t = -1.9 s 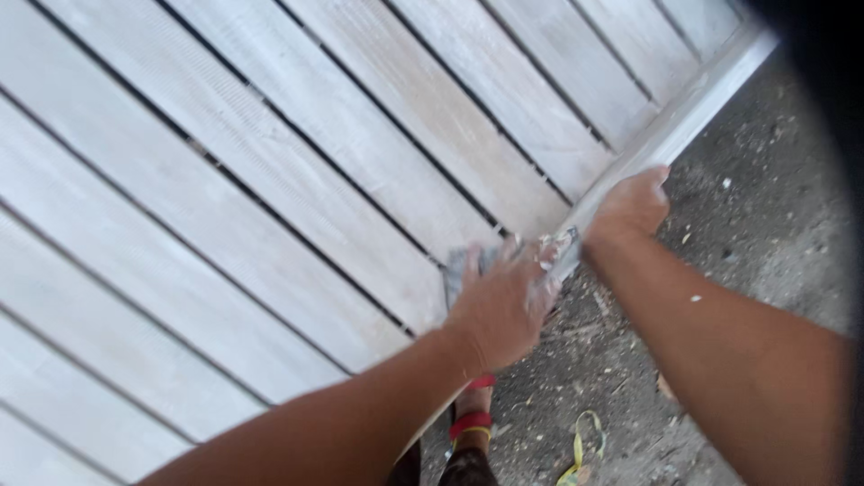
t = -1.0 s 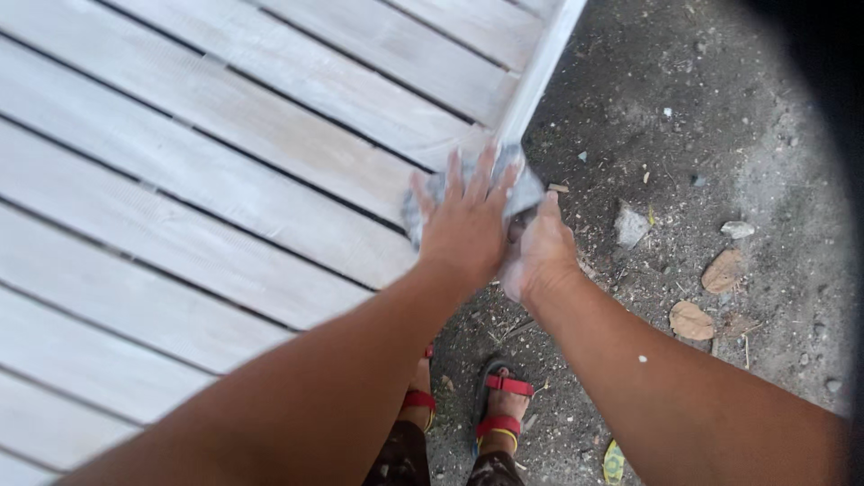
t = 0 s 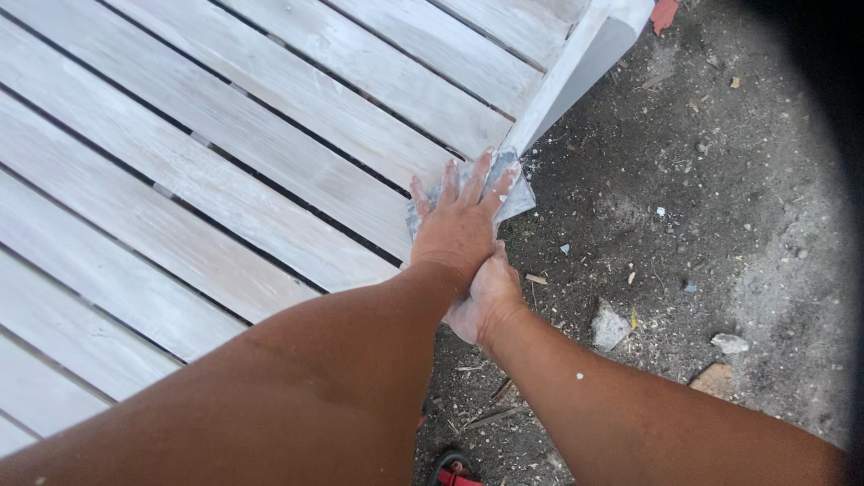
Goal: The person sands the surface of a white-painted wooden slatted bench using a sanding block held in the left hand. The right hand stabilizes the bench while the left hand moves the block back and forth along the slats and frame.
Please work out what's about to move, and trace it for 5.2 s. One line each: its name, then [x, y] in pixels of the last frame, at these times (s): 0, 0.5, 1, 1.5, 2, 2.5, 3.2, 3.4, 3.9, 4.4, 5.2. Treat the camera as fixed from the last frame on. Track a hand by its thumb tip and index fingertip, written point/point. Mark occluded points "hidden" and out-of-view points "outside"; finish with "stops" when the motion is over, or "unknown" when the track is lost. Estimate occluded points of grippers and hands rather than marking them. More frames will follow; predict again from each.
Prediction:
gray folded sandpaper pad: [471, 197] [446, 202] [498, 160] [439, 144] [206, 4] [453, 142] [452, 84] outside [482, 89] [402, 5] [420, 146]
left hand: [498, 245]/[513, 169] [485, 207]/[505, 153] [524, 174]/[551, 124] [480, 137]/[486, 97] outside [469, 144]/[486, 111] [475, 85]/[486, 56] outside [510, 88]/[522, 65] [428, 14]/outside [445, 145]/[447, 97]
right hand: [499, 242]/[447, 233] [525, 190]/[473, 189] [621, 117]/[565, 122] [568, 75]/[595, 91] [561, 86]/[598, 100] [548, 96]/[585, 110] [541, 96]/[572, 112] [545, 102]/[573, 119] [533, 92]/[563, 107] [540, 95]/[571, 110] [549, 98]/[587, 109]

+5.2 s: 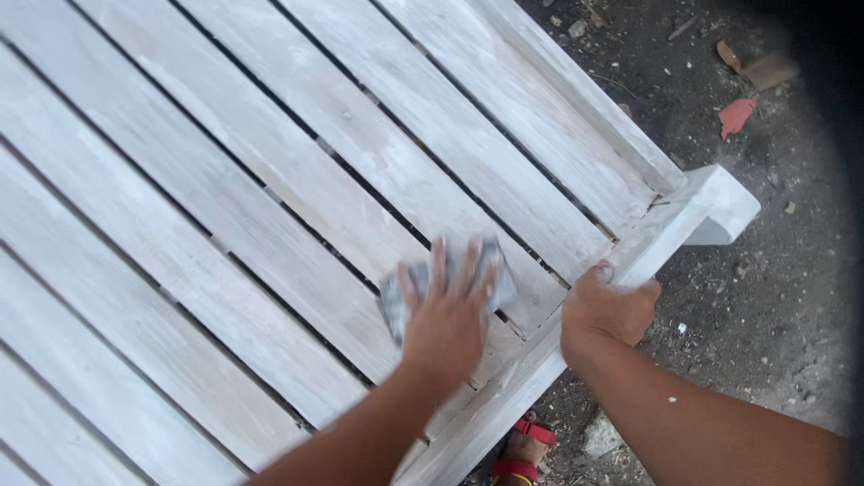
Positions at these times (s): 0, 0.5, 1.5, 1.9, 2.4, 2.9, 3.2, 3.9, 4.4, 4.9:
gray folded sandpaper pad: [445, 289] [248, 108] [317, 222] [304, 57] [239, 15] outside outside hidden hidden outside
left hand: [473, 295]/[488, 242] [302, 118]/[301, 73] [306, 175]/[321, 186] outside outside outside unknown
right hand: [602, 266]/[641, 285] [599, 268]/[635, 289] [481, 209]/[471, 209] [303, 19]/outside [290, 6]/[297, 19] outside outside unknown

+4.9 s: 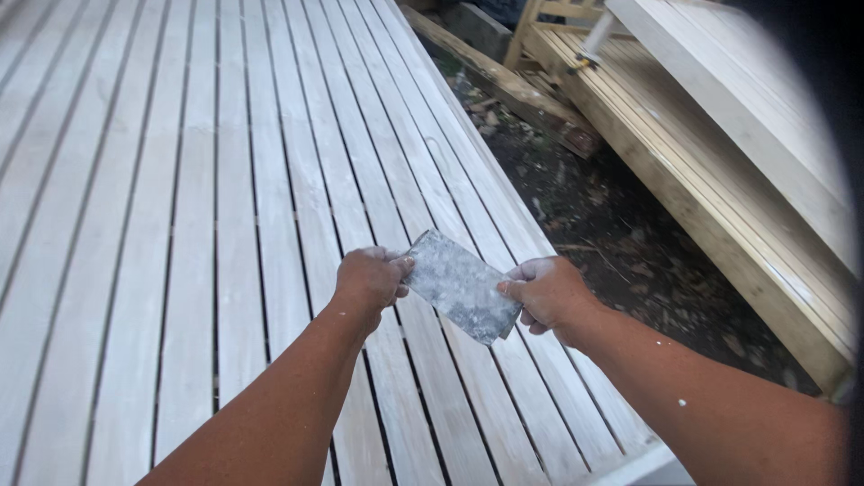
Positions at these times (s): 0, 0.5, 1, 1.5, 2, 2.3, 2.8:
gray folded sandpaper pad: [459, 286] [527, 292] [568, 303] [614, 344] [609, 336] [592, 318] [558, 303]
left hand: [411, 262]/[410, 266] [475, 270]/[471, 271] [541, 261]/[544, 267] [615, 298]/[615, 306] [612, 288]/[621, 294] [594, 281]/[599, 279] [554, 264]/[549, 269]
right hand: [501, 287]/[502, 295] [572, 301]/[572, 304] [613, 327]/[608, 335] [687, 382]/[680, 389] [709, 342]/[695, 339] [719, 337]/[699, 327] outside/[811, 266]

